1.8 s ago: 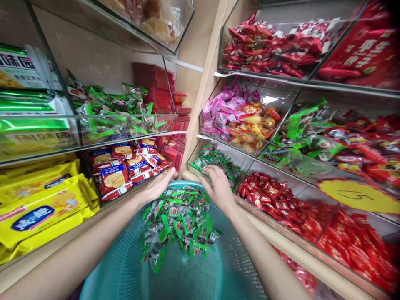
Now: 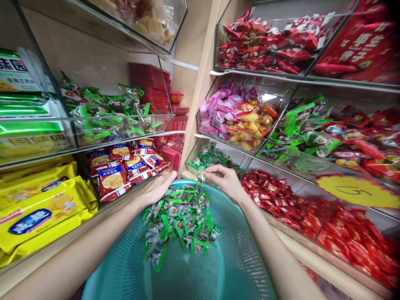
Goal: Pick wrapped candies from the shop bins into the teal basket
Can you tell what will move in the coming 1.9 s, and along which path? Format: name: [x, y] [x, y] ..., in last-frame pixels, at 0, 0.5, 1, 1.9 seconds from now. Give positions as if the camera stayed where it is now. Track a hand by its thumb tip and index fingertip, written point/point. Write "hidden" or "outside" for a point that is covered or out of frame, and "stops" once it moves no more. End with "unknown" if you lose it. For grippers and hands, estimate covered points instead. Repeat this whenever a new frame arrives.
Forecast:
green-wrapped candy: [201, 178] [205, 199] hidden hidden
right hand: [205, 175]/[205, 172] [207, 198]/[207, 194] [204, 216]/[199, 215] [190, 214]/[184, 218]

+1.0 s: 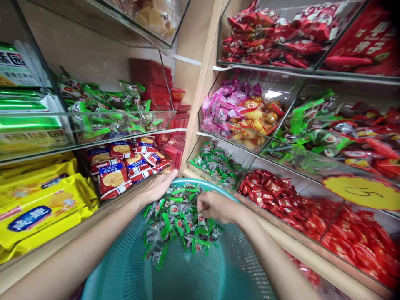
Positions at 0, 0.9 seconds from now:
right hand: [205, 215]/[200, 214] [191, 213]/[185, 217]

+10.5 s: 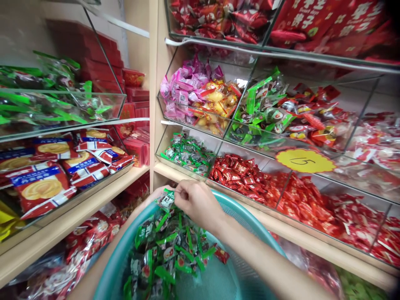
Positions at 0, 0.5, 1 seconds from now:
green-wrapped candy: [166, 199] [156, 200] [163, 208]
right hand: [179, 196]/[178, 200] [166, 197]/[167, 199] [177, 207]/[176, 206]

